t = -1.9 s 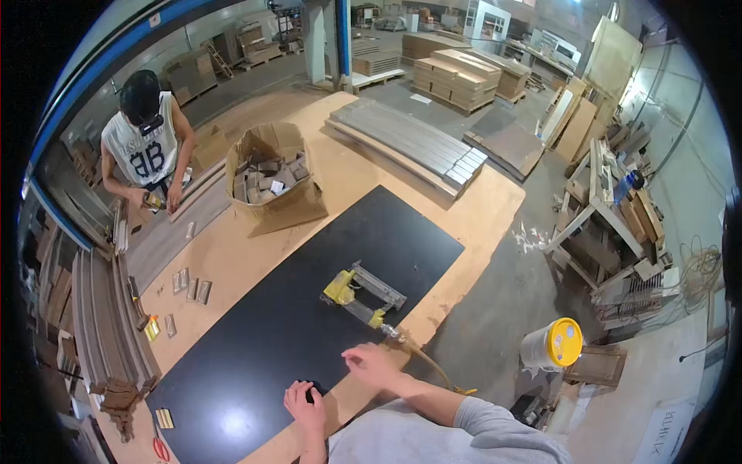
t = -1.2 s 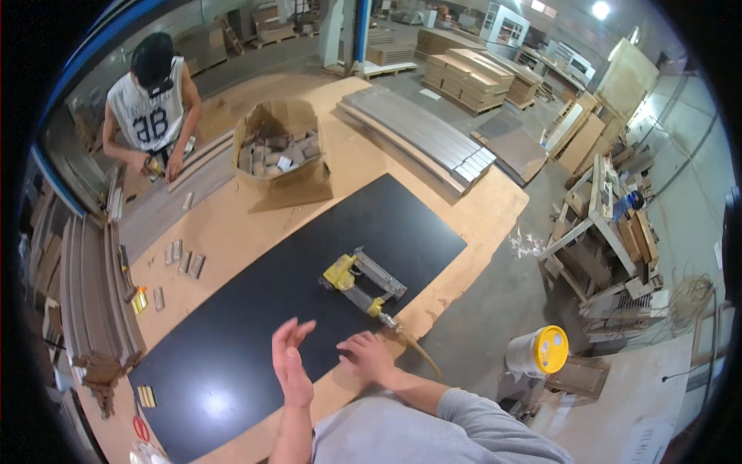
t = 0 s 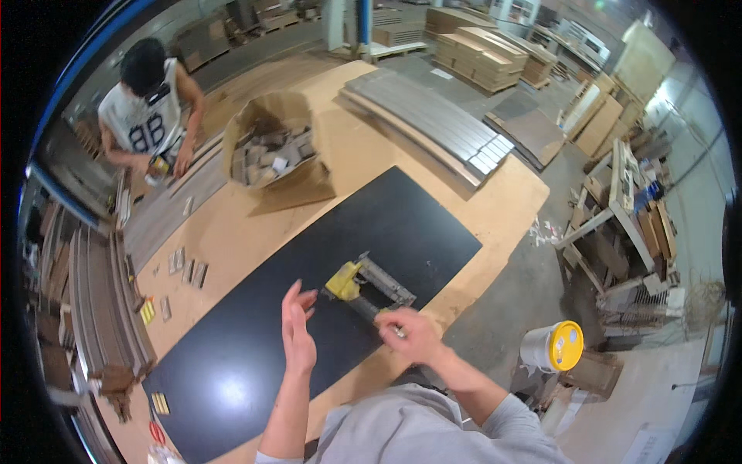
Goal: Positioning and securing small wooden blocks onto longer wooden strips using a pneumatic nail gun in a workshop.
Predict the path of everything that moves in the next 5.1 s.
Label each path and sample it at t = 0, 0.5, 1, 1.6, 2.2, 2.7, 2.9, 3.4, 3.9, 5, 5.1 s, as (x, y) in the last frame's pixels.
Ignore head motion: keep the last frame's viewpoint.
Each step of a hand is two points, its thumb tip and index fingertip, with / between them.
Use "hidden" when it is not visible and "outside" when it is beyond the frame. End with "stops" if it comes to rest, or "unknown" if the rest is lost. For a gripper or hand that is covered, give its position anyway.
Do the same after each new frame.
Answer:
left hand: (292, 303)/(300, 284) (306, 352)/(293, 340) (304, 354)/(290, 343) (305, 353)/(291, 343) (306, 353)/(291, 343) (305, 354)/(291, 343) (309, 353)/(294, 341) stops
right hand: (384, 331)/(380, 320) (473, 187)/(480, 171) (478, 177)/(484, 168) (475, 180)/(480, 172) (491, 168)/(490, 175) (485, 180)/(488, 185) (489, 179)/(492, 185) (487, 176)/(490, 183) (486, 175)/(490, 183) (483, 182)/(491, 182) (487, 181)/(494, 176)

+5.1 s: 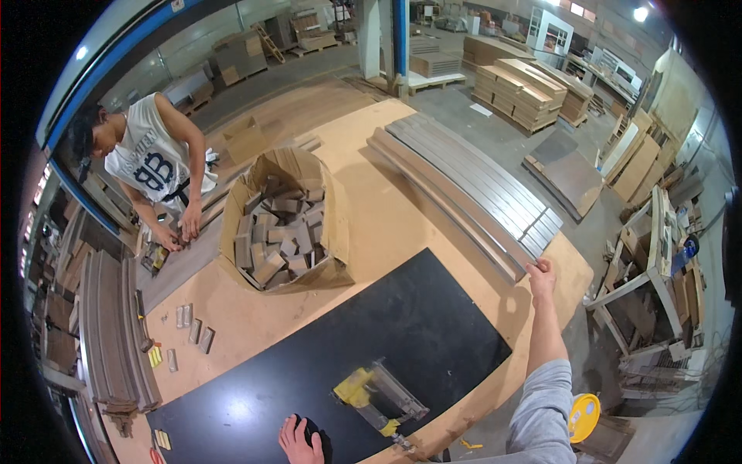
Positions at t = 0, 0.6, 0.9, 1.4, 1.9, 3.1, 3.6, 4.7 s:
right hand: (526, 263)/(535, 256) (516, 273)/(525, 269) (516, 272)/(525, 267) (522, 265)/(535, 260) (519, 267)/(533, 263) (509, 272)/(528, 273) (514, 268)/(517, 272) (507, 278)/(520, 273)

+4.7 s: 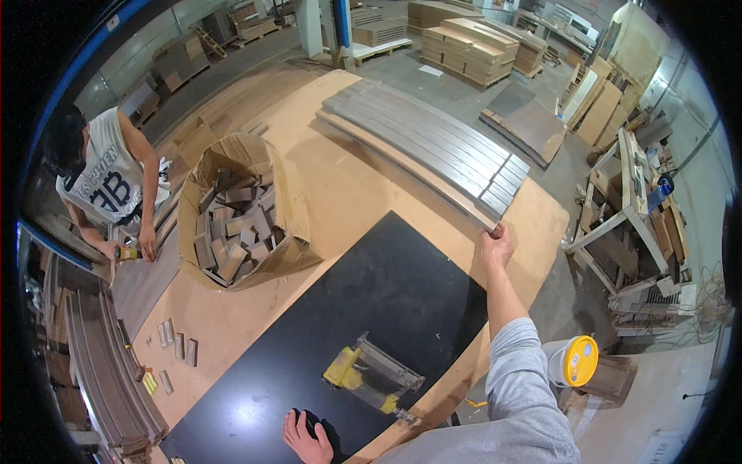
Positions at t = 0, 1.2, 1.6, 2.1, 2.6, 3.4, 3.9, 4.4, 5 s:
long grey wooden strip: hidden hidden hidden hidden hidden (86, 402) (83, 394) (124, 419) outside
left hand: (318, 425)/(302, 415) (319, 426)/(303, 416) (328, 419)/(309, 409) (332, 413)/(317, 402) outside/(246, 462) (124, 428)/(110, 426) (125, 438)/(116, 438) outside outside
right hand: (482, 230)/(495, 224) (481, 230)/(491, 220) (493, 238)/(502, 230) (360, 389)/(358, 377) (335, 418)/(331, 414) (337, 421)/(336, 416) (335, 422)/(333, 417) (319, 416)/(319, 406) (337, 404)/(347, 408)

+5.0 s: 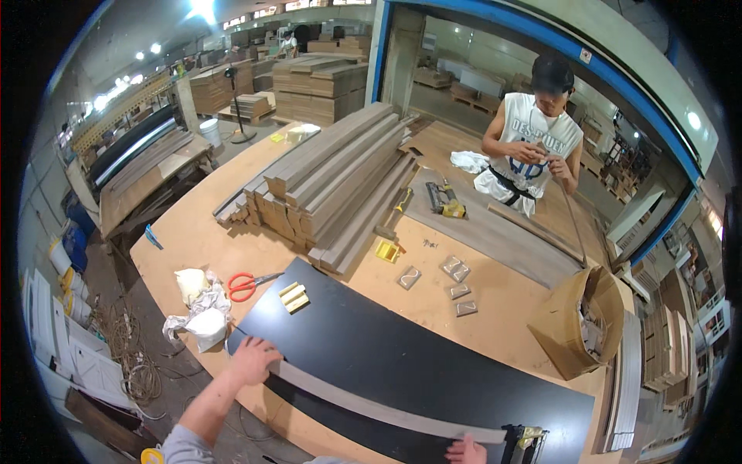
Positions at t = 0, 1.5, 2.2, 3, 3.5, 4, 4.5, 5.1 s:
long grey wooden strip: (377, 411) (418, 413) (418, 416) (411, 422) (411, 435) (411, 428) (398, 423) (395, 425)
long grey wooden strip: hidden (426, 376) (422, 394) (413, 407) (421, 416) (418, 412) (410, 410) (407, 415)
left hand: (267, 372)/(281, 359) (311, 456)/(315, 432) (379, 393)/(399, 373) (381, 419)/(403, 391) (401, 408)/(401, 389) (395, 411)/(406, 386) (398, 412)/(406, 386) (446, 326)/(442, 304)
right hand: (463, 437)/(455, 445) (484, 410)/(470, 397) (486, 447)/(500, 438) (485, 458)/(498, 435) (507, 442)/(494, 457) (524, 443)/(530, 438) (533, 446)/(548, 435) (519, 438)/(533, 428)

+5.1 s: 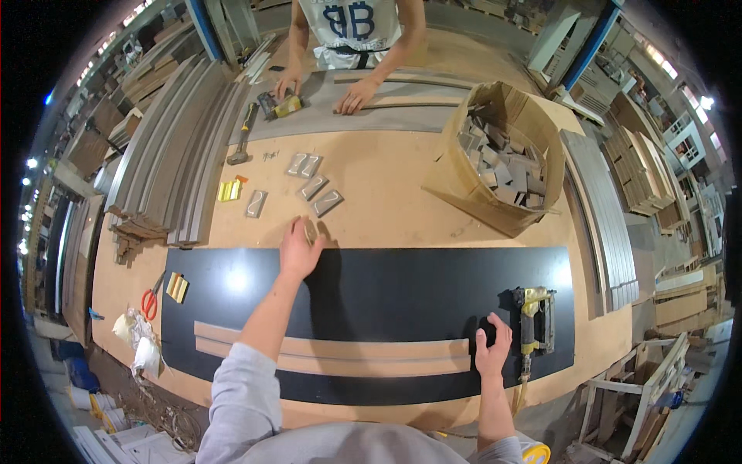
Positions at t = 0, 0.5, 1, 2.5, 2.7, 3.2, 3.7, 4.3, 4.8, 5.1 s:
long grey wooden strip: (330, 349) (330, 349) (320, 343) (342, 323) stops
small wooden block: (327, 203) (392, 273) (401, 285) (468, 329) stops
left hand: (321, 236)/(306, 216) (387, 292)/(371, 277) (369, 345)/(363, 337) (423, 338)/(428, 317) stops
right hand: (476, 332)/(489, 315) (479, 327)/(490, 312) (380, 296)/(413, 265) (452, 339)/(456, 320) (451, 338)/(455, 321) (450, 337)/(453, 320) (449, 337)/(452, 319) (451, 338)/(453, 320) (444, 341)/(451, 334) (446, 341)/(450, 335)

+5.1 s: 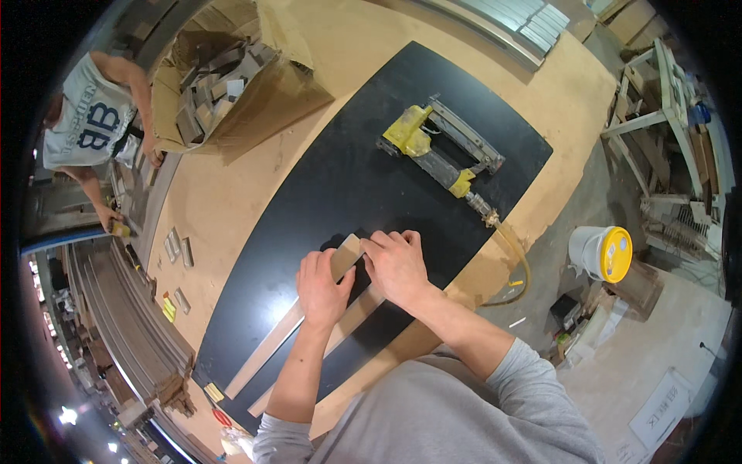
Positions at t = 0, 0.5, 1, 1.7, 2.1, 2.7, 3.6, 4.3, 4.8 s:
yellow pneumatic nail gun: (441, 146) (441, 146) (441, 146) (441, 146) (441, 146) (439, 188) (410, 219) (429, 218) (447, 179)
long grey wooden strip: (291, 317) (292, 315) (290, 323) (297, 323) (293, 329) (290, 332) (290, 329) (289, 330) (277, 352)
small wooden block: (362, 246) (359, 242) (365, 236) (389, 224) hidden hidden hidden hidden hidden
left hand: (350, 271)/(334, 253) (351, 270)/(333, 251) (356, 269)/(339, 248) (375, 261)/(354, 244) (377, 259)/(356, 244) (379, 255)/(360, 239) (378, 255)/(360, 242) (375, 256)/(358, 241) (363, 256)/(343, 224)
right hand: (368, 258)/(367, 249) (371, 252)/(359, 233) (379, 247)/(362, 234) (400, 233)/(384, 219) (405, 178)/(403, 154) (429, 192)/(404, 149) (397, 240)/(374, 201) (410, 242)/(392, 197) (433, 197)/(430, 163)

